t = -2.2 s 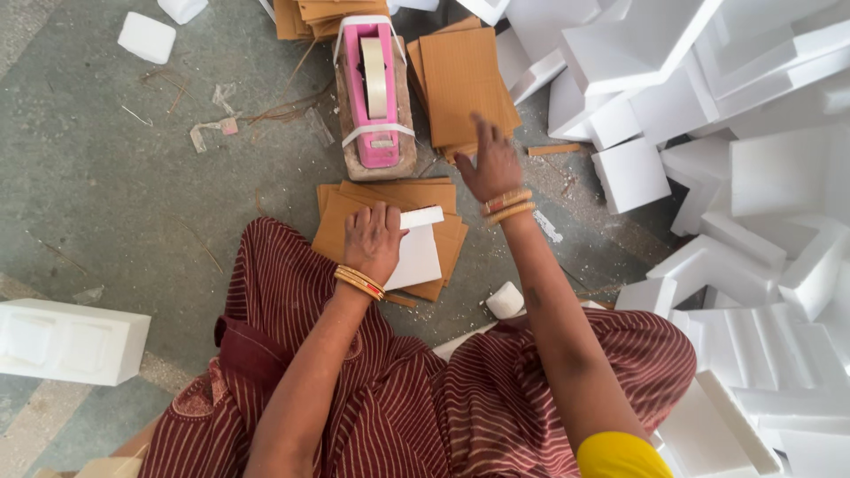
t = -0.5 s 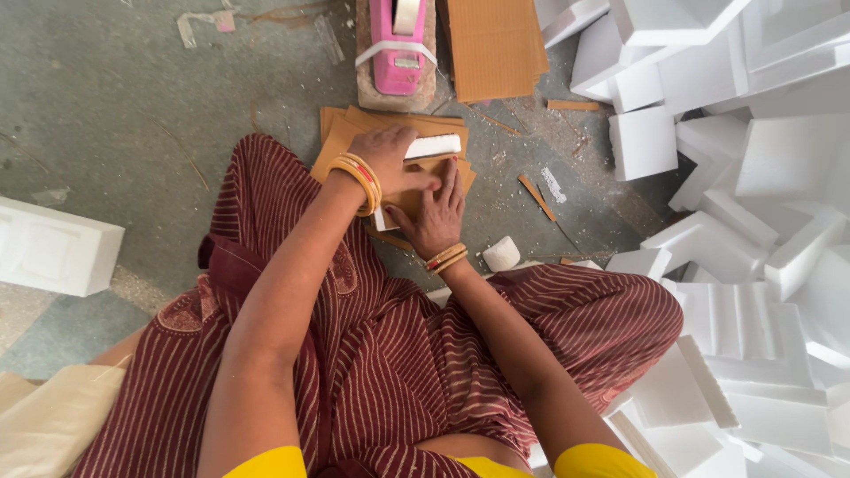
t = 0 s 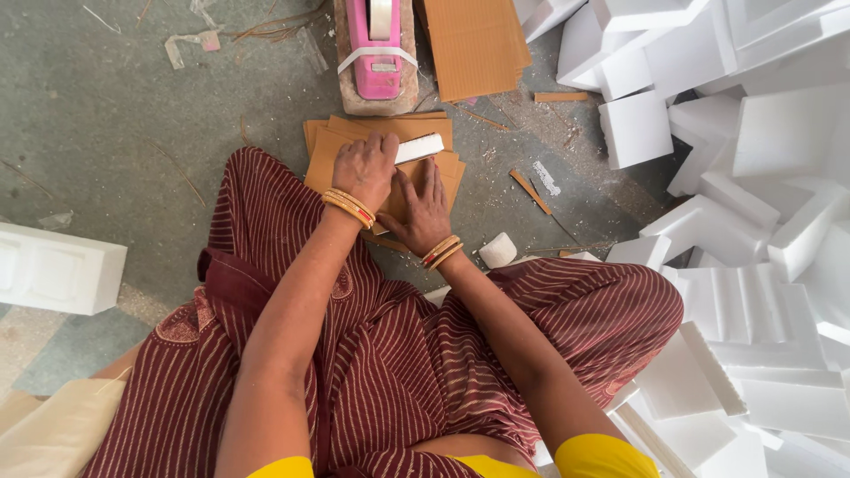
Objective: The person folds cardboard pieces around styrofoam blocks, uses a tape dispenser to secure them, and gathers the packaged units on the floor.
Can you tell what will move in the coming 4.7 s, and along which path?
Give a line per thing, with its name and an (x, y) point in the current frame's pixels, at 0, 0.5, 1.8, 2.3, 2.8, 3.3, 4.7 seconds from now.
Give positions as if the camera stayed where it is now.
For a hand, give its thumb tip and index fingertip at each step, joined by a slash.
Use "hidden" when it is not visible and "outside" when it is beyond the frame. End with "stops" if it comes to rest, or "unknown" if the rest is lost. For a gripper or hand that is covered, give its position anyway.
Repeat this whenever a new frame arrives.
white L-shaped styrofoam block: (413, 151) (413, 150) (408, 152) (383, 134) stops
brown cardboard sheet: (398, 199) (404, 197) (403, 195) (383, 178) (384, 175) (373, 182) (381, 175)
left hand: (387, 165)/(385, 147) (394, 170)/(394, 141) (396, 165)/(384, 124) (367, 144)/(354, 122) (369, 145)/(359, 117) (362, 142)/(363, 122) (361, 146)/(363, 126)
right hand: (380, 217)/(399, 168) (410, 167)/(422, 137) (407, 168)/(425, 141) (385, 151)/(401, 119) (410, 42)/(407, 52) (396, 184)/(397, 183) (383, 94)/(401, 46)

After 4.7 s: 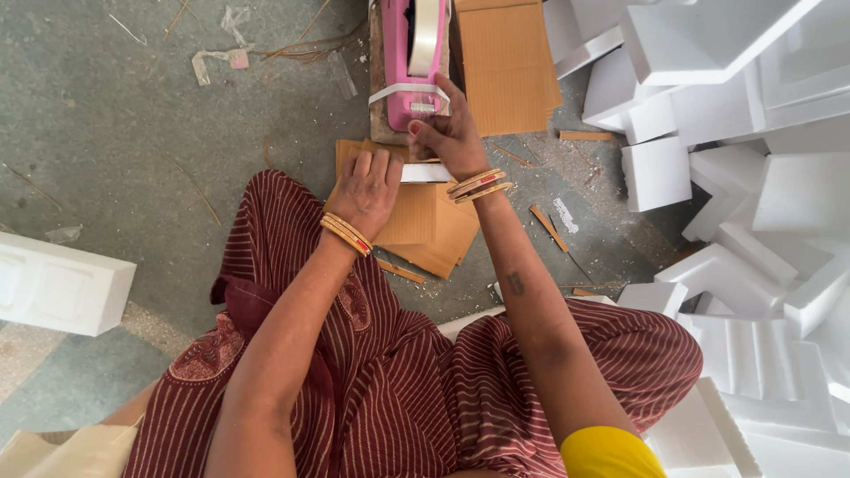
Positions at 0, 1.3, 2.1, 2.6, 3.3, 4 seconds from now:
white L-shaped styrofoam block: (418, 175) (425, 194) (389, 178) (397, 160) (403, 160) (418, 162)
brown cardboard sheet: (409, 215) (406, 235) (372, 196) (410, 202) stops
left hand: (389, 181)/(393, 161) (395, 195)/(403, 177) (378, 208)/(364, 197) (414, 208)/(412, 187) (405, 174)/(387, 135) (400, 172)/(391, 147)
right hand: (416, 128)/(437, 80) (412, 209)/(435, 163) (413, 236)/(420, 170) (432, 181)/(417, 132) (425, 179)/(415, 123) (436, 77)/(432, 92)

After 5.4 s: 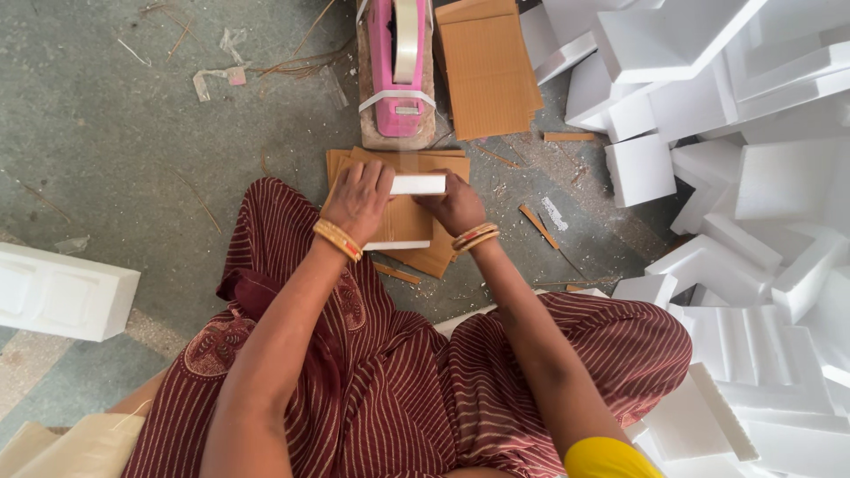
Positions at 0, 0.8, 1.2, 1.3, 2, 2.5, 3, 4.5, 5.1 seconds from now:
white L-shaped styrofoam block: (413, 187) (414, 207) (420, 224) (420, 224) (406, 217) (394, 195) (420, 199) (410, 188) (408, 191)
brown cardboard sheet: (402, 220) (409, 233) (413, 248) (414, 248) (409, 244) (406, 215) (417, 211) hidden hidden
left hand: (393, 193)/(386, 175) (391, 206)/(393, 190) (393, 224)/(397, 204) (394, 225)/(397, 205) (384, 218)/(373, 201) (404, 237)/(372, 173) (399, 208)/(389, 171) (386, 204)/(385, 170) (397, 206)/(393, 174)
right hand: (418, 196)/(430, 175) (411, 165)/(425, 114) (413, 188)/(409, 153) (415, 193)/(412, 156) (436, 193)/(442, 176) (427, 219)/(433, 190) (429, 121)/(428, 119) (454, 170)/(452, 152) (413, 155)/(428, 101)

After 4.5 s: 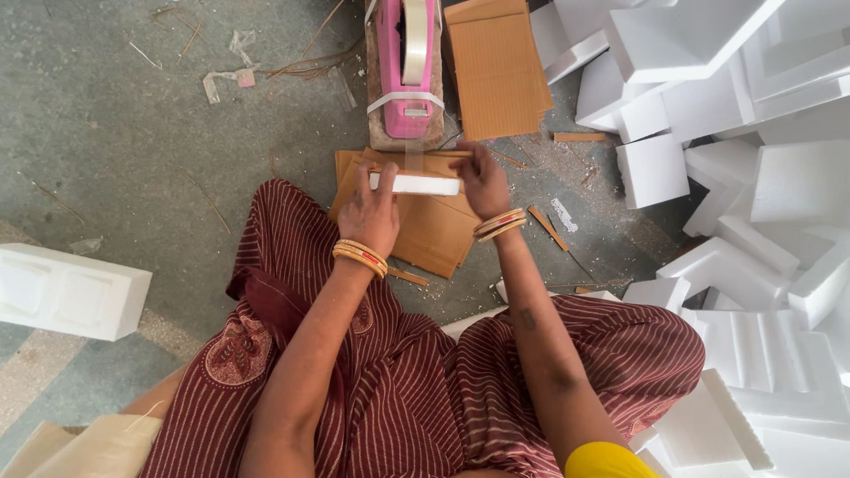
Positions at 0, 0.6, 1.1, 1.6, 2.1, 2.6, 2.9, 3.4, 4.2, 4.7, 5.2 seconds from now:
white L-shaped styrofoam block: (416, 185) (413, 188) (431, 232) (411, 208) (436, 194) (444, 188) (459, 218) (527, 288) hidden hidden hidden
brown cardboard sheet: hidden hidden hidden hidden (435, 225) (439, 217) (454, 243) (523, 305) hidden hidden hidden
left hand: (391, 202)/(390, 167) (402, 203)/(398, 171) (408, 228)/(415, 208) (388, 214)/(376, 186) (405, 206)/(395, 190) (408, 202)/(404, 184) (424, 222)/(416, 206) (399, 258)/(394, 237) (276, 461)/(251, 453) outside outside
right hand: (459, 165)/(457, 148) (418, 151)/(432, 97) (419, 197)/(437, 142) (429, 176)/(449, 141) (436, 215)/(508, 137) (476, 208)/(480, 165) (493, 237)/(493, 202) (552, 249)/(560, 213) (580, 217)/(599, 188) (513, 272)/(514, 243) (493, 292)/(491, 268)

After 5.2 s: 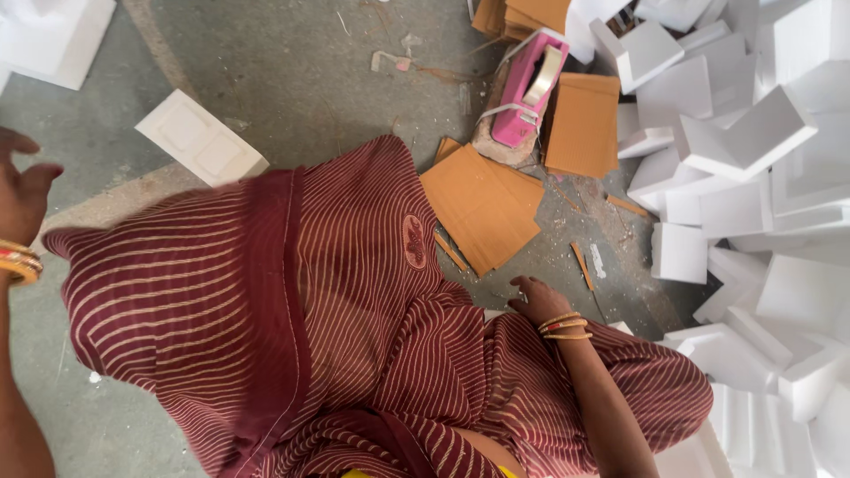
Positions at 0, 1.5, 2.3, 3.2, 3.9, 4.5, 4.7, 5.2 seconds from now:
stack of brown cardboard sheets: (481, 206) (481, 206) (481, 206) (490, 191) (499, 188) (508, 192) (503, 200) (497, 207)
white L-shaped styrofoam block: (744, 139) (744, 139) (744, 139) (744, 139) (744, 139) (744, 139) (744, 139) (776, 105)
left hand: (60, 159)/(35, 145) (449, 219)/(456, 207) (457, 215)/(461, 203) (455, 201)/(441, 161) (455, 181)/(439, 146) (462, 189)/(452, 172) (460, 195)/(442, 179) (459, 198)/(441, 175)
right hand: (511, 302)/(514, 284) (468, 310)/(469, 283) (475, 285)/(476, 291) (528, 221)/(549, 209) (534, 218)/(553, 206) (547, 216)/(566, 204) (544, 222)/(567, 206) (665, 164)/(709, 135)

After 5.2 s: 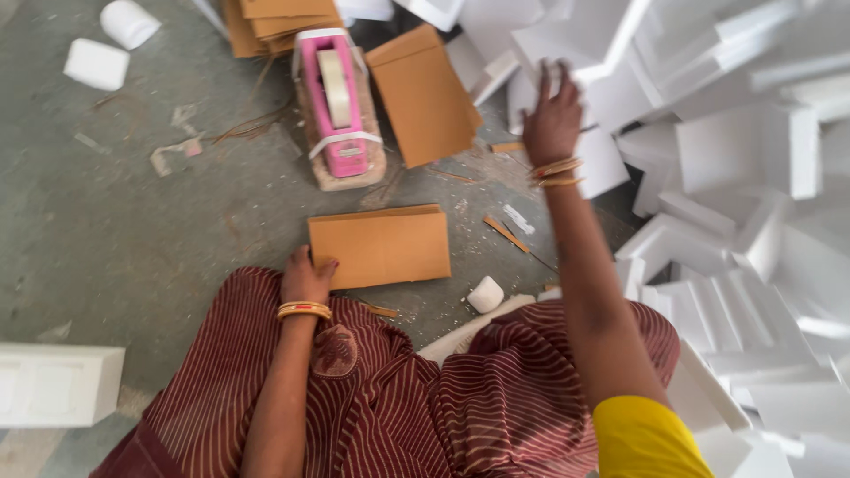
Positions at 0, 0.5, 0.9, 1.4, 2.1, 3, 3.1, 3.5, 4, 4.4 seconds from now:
stack of brown cardboard sheets: (380, 247) (380, 249) (363, 259) (352, 252) (365, 267) stops
white L-shaped styrofoam block: (580, 36) (540, 126) (416, 247) (403, 260) (399, 251) (367, 249) (363, 243) (362, 248) (350, 239) (356, 252)
brown cardboard sheet: hidden hidden hidden hidden (378, 210) (338, 241) (333, 242) (334, 245) (321, 223) (343, 211)
left hand: (335, 261)/(305, 246) (339, 264)/(309, 253) (341, 268)/(310, 257) (344, 258)/(318, 247) (371, 269)/(345, 241) (342, 279)/(316, 264) (343, 281)/(316, 264) (340, 284)/(314, 265) (316, 266)/(287, 252) (327, 263)/(302, 247)
right hand: (520, 115)/(546, 65) (520, 171)/(536, 153) (412, 278)/(431, 255) (381, 294)/(395, 274) (391, 296)/(394, 273) (404, 276)/(410, 234) (409, 272)/(416, 232) (402, 272)/(408, 235) (384, 275)/(397, 237) (392, 271)/(399, 246)

